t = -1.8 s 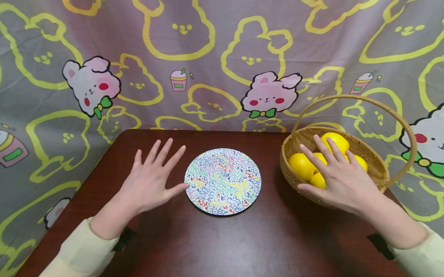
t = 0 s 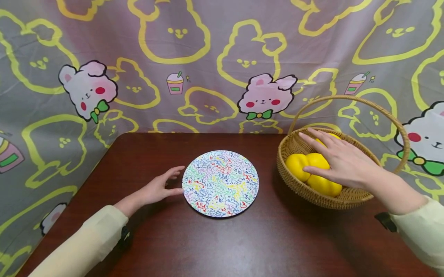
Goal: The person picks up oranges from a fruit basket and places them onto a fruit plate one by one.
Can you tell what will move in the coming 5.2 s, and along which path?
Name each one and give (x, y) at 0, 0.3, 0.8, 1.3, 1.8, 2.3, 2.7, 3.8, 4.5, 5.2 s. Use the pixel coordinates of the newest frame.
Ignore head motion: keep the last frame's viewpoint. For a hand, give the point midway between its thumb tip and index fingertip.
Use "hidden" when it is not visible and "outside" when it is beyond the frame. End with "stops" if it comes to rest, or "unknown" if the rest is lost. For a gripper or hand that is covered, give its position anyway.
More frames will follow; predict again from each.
yellow orange: (298, 167) (298, 167) (298, 167) (298, 167) (298, 167) (298, 167) (298, 167) (298, 168) (300, 165) (307, 157)
right hand: (302, 152) (303, 151) (304, 147) (304, 146) (305, 149) (302, 150) (299, 156) (293, 165) (295, 161) (302, 153)

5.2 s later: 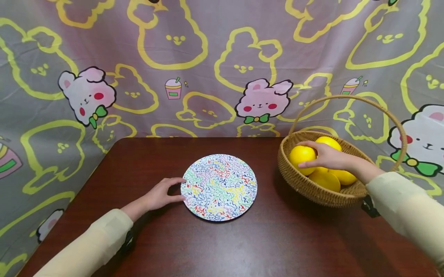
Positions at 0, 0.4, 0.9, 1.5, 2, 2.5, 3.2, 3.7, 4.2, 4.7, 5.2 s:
yellow orange: (303, 158) (307, 153) (310, 148) (302, 142) (281, 141) (267, 143) (235, 143) (216, 152) (212, 157) stops
right hand: (299, 155) (302, 147) (307, 142) (299, 136) (278, 136) (263, 137) (231, 140) (212, 150) (208, 154) (209, 156) (208, 158)

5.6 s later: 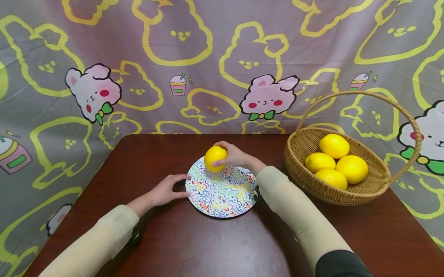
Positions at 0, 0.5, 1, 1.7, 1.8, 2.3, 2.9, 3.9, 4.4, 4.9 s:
right hand: (213, 156) (211, 156) (215, 155) (217, 154) (218, 154) (218, 154) (220, 151) (223, 137) (222, 131) (228, 131)

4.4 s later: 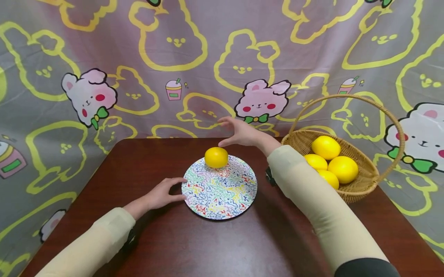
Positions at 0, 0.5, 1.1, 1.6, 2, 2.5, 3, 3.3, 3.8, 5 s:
right hand: (217, 134) (223, 133) (246, 131) (272, 133) (290, 137) (305, 139) (313, 145) (314, 152) (319, 157) (314, 139)

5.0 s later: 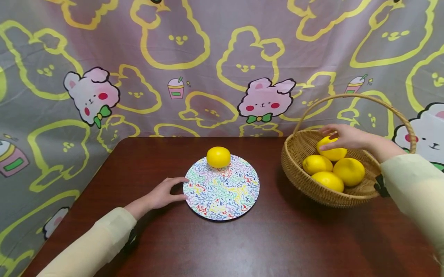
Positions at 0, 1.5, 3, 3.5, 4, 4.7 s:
yellow orange: (332, 148) (327, 149) (320, 148) (320, 142) (320, 137) (317, 144)

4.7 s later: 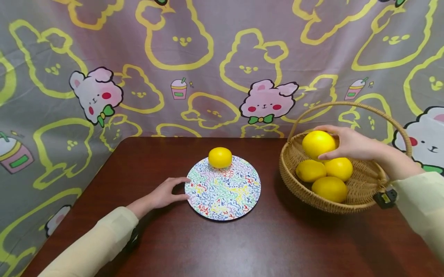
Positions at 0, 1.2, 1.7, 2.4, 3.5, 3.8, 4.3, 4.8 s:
yellow orange: (319, 145) (289, 149) (269, 150) (247, 155) (230, 171) (219, 174) (208, 176) (205, 175)
right hand: (316, 144) (286, 148) (266, 149) (243, 156) (227, 172) (215, 174) (204, 175) (200, 173)

